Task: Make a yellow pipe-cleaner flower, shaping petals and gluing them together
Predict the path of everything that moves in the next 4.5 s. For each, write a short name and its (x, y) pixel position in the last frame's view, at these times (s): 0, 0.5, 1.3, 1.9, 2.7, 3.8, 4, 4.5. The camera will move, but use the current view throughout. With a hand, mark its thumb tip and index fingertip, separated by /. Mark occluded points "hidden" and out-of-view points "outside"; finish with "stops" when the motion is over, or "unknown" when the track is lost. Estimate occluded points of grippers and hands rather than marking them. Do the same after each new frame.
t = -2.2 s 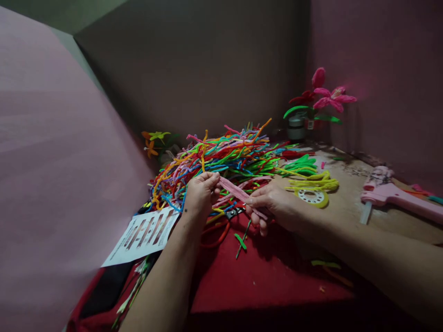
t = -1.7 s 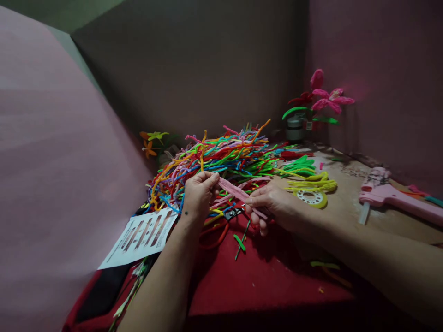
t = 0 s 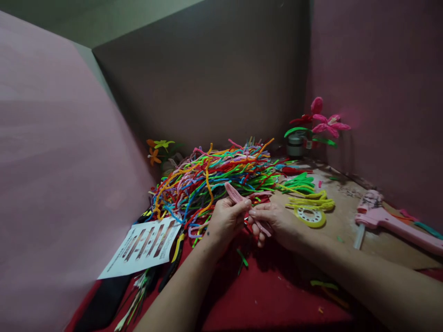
light pink pipe-cleaner petal: (243, 203) (245, 207) (244, 207) (246, 197) (247, 199) (257, 212) (266, 226) (269, 233)
left hand: (249, 200)/(247, 208) (237, 193)/(235, 199) (230, 188)/(225, 193) (251, 193)/(253, 201) (250, 193)/(250, 203) (255, 214)/(266, 212) (253, 219)/(259, 224) (258, 226)/(257, 238)
right hand: (249, 211)/(249, 223) (248, 212)/(250, 224) (247, 214)/(251, 226) (249, 203)/(252, 216) (254, 208)/(254, 220) (262, 221)/(266, 228) (265, 226)/(270, 235) (269, 234)/(272, 240)

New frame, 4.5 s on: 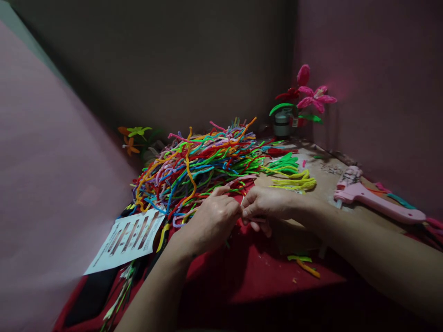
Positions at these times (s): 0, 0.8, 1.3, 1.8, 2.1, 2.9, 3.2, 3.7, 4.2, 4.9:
light pink pipe-cleaner petal: (248, 219) (242, 211) (232, 197) (231, 190) (230, 190) (245, 202) (235, 186) (236, 194) (242, 206) (237, 196)
left hand: (237, 213)/(237, 223) (239, 212)/(243, 219) (234, 204)/(234, 207) (229, 198)/(231, 204) (227, 198)/(231, 202) (240, 207)/(242, 214) (230, 194)/(233, 197) (234, 198)/(236, 204) (237, 206)/(238, 215) (231, 199)/(234, 205)
right hand: (247, 219)/(250, 225) (247, 214)/(249, 220) (240, 172)/(240, 195) (239, 187)/(237, 190) (238, 195)/(239, 198) (243, 203)/(246, 207) (235, 196)/(237, 202) (240, 200)/(241, 203) (243, 206)/(246, 210) (238, 187)/(234, 192)

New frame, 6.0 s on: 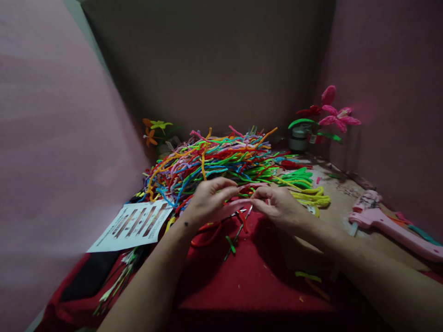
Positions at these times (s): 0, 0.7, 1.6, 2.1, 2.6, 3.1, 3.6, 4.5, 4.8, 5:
light pink pipe-cleaner petal: (237, 203) (232, 189) (241, 197) (241, 199) (242, 204) (241, 207) (244, 205) (253, 217) (249, 212) (248, 211)
left hand: (238, 190)/(238, 191) (241, 187)/(243, 194) (241, 185)/(241, 192) (239, 184)/(236, 190) (238, 186)/(236, 194) (233, 185)/(232, 190) (255, 200)/(249, 207) (252, 198)/(246, 203) (245, 190)/(240, 195) (241, 187)/(238, 193)
right hand: (252, 201)/(253, 209) (248, 199)/(251, 209) (246, 207)/(255, 218) (244, 209)/(256, 221) (243, 212)/(255, 225) (243, 216)/(253, 228) (248, 210)/(253, 225) (245, 205)/(248, 222) (246, 205)/(246, 221) (247, 206)/(238, 215)

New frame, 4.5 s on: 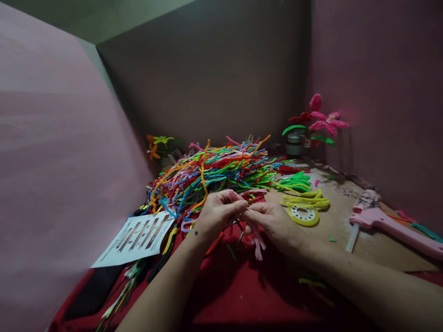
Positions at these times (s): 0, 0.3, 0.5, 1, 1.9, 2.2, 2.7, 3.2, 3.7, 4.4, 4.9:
light pink pipe-cleaner petal: (251, 221) (246, 217) (245, 216) (249, 225) (252, 232) (253, 230) (254, 235) (253, 207) (254, 205) stops
left hand: (248, 203)/(243, 208) (241, 195)/(237, 201) (237, 193)/(236, 199) (245, 199)/(243, 203) (247, 202)/(244, 204) (244, 199)/(244, 200) (243, 198)/(241, 202) (253, 202)/(255, 205) (259, 213)/(260, 223) (263, 214)/(260, 223) (261, 210)/(265, 219)
right hand: (242, 210)/(246, 228) (243, 210)/(244, 227) (244, 211)/(236, 221) (243, 211)/(245, 227) (243, 209)/(240, 219) (244, 210)/(245, 224) (242, 211)/(243, 224) (253, 193)/(248, 202) (259, 186)/(256, 192) (261, 183)/(258, 186) (264, 180)/(263, 184)

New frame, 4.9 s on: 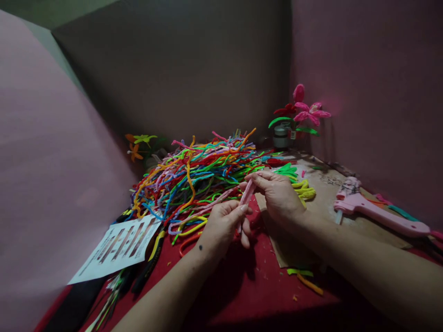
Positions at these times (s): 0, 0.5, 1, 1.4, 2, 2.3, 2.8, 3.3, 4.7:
light pink pipe-cleaner petal: (244, 201) (249, 203) (244, 200) (241, 193) (246, 196) (239, 212) (239, 216) (240, 219) (230, 205)
left hand: (248, 207)/(253, 215) (255, 211)/(256, 221) (250, 205)/(253, 214) (244, 201)/(248, 220) (235, 195)/(233, 192) (233, 197)/(237, 193) (230, 196)/(230, 202) (234, 198)/(231, 206) (227, 193)/(227, 199)
right hand: (250, 175)/(249, 179) (253, 176)/(253, 179) (248, 176)/(245, 180) (236, 195)/(229, 199) (239, 189)/(236, 199) (229, 204)/(235, 219) (229, 207)/(235, 224) (229, 207)/(233, 224) (229, 208)/(230, 222)

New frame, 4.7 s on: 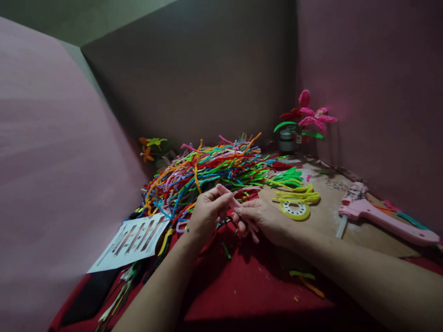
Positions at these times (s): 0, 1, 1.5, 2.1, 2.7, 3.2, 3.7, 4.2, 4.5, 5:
light pink pipe-cleaner petal: (235, 206) (231, 199) (228, 198) (239, 187) (242, 185) (233, 193) (240, 182) (290, 181) stops
left hand: (232, 194)/(232, 201) (235, 197)/(234, 202) (236, 197)/(234, 205) (238, 198)/(241, 206) (245, 204)/(243, 207) (238, 198)/(237, 203) (245, 191)/(244, 196) (241, 164)/(238, 168) (221, 200)/(220, 200) (217, 203)/(216, 210)
right hand: (234, 209)/(235, 223) (234, 212)/(233, 224) (235, 212)/(241, 224) (240, 191)/(238, 203) (241, 197)/(244, 205) (233, 211)/(240, 220) (235, 215)/(238, 222) (230, 239)/(236, 248) (230, 241)/(238, 249) (230, 245)/(239, 252)

